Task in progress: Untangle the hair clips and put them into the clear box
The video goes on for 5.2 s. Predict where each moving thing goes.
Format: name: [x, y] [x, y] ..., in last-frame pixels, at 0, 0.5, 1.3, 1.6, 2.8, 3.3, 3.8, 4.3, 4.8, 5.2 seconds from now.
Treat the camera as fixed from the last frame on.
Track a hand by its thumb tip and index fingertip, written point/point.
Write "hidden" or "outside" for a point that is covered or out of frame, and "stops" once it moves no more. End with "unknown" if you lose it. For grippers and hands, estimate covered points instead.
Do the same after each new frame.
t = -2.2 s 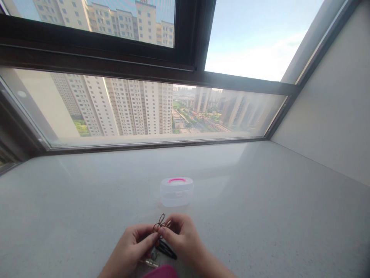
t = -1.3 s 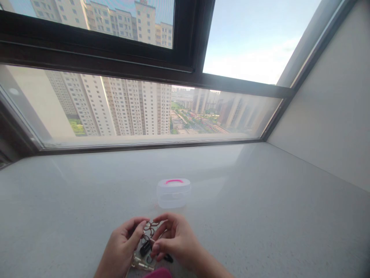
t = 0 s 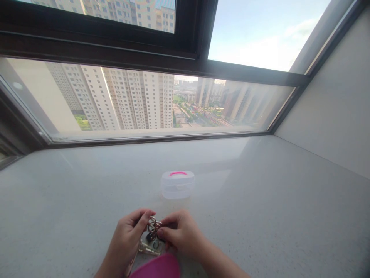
gold openwork metal hair clip: [154, 225] [155, 223] [155, 224] [153, 227] [180, 190] stops
black snap hair clip: [151, 236] [151, 236] [151, 236] [151, 236] [151, 236] [151, 236] [153, 234] [155, 229] [149, 232] [146, 220]
black snap hair clip: [162, 240] [162, 240] [162, 240] [162, 240] [162, 240] [162, 240] [165, 236] [165, 219] [166, 211] [160, 213]
left hand: [153, 212]/[156, 216] [154, 211]/[156, 214] [155, 214]/[157, 216] [154, 213]/[155, 218] [149, 208]/[155, 212] [154, 217]/[151, 217] [153, 234]/[157, 229] [155, 227]/[156, 228] [151, 222]/[154, 225] [150, 218]/[152, 220]
right hand: [156, 232]/[156, 238] [159, 222]/[165, 233] [159, 229]/[167, 239] [159, 238]/[167, 247] [183, 191]/[180, 199] [164, 219]/[170, 223] [162, 243]/[158, 232] [165, 221]/[166, 213] [174, 202]/[177, 204] [169, 210]/[169, 201]

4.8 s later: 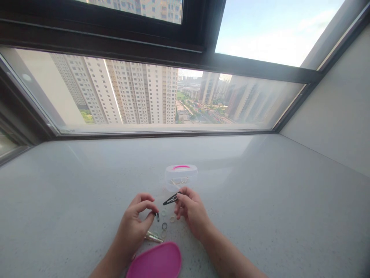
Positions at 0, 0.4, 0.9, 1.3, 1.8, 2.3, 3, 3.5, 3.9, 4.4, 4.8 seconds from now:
black snap hair clip: [157, 215] [154, 206] [152, 203] [151, 202] [155, 199] [157, 197] [158, 201] [159, 202] [160, 200] [164, 202] [164, 202]
black snap hair clip: [172, 198] [167, 202] [166, 204] [164, 206] [164, 208] [168, 202] [167, 204] stops
left hand: [154, 211]/[157, 215] [154, 208]/[155, 210] [156, 203]/[148, 200] [150, 199]/[152, 191] [152, 201]/[156, 194] [156, 200]/[160, 203] [162, 210]/[164, 207] [163, 206]/[163, 216] stops
right hand: [177, 194]/[179, 197] [172, 201]/[172, 193] [166, 210]/[172, 207] [165, 213]/[165, 208] [163, 217]/[161, 199] [166, 210]/[166, 207] [164, 209]/[167, 210] [163, 212]/[167, 212] [164, 210]/[167, 209] [163, 210]/[166, 208] [161, 212]/[165, 210]

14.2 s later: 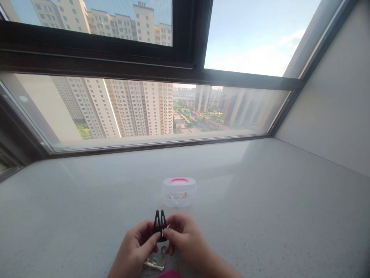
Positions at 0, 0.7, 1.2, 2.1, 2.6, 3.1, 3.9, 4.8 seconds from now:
left hand: [163, 232]/[166, 229] [163, 233]/[166, 229] [164, 232]/[166, 229] [164, 231]/[166, 228] [164, 234]/[167, 229] [164, 232]/[166, 230] [161, 227]/[161, 225] [162, 228]/[162, 222]

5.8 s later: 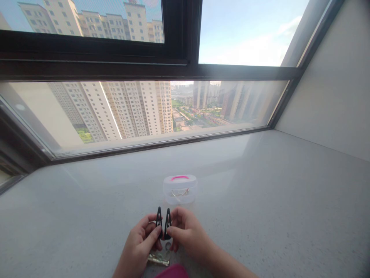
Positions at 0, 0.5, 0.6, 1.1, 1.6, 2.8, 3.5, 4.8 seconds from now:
left hand: [165, 226]/[165, 221] [163, 224]/[163, 221] [164, 226]/[163, 222] [163, 224]/[162, 223] [163, 224]/[163, 224] [162, 225]/[163, 224] [163, 225]/[163, 224] [158, 219]/[158, 228]

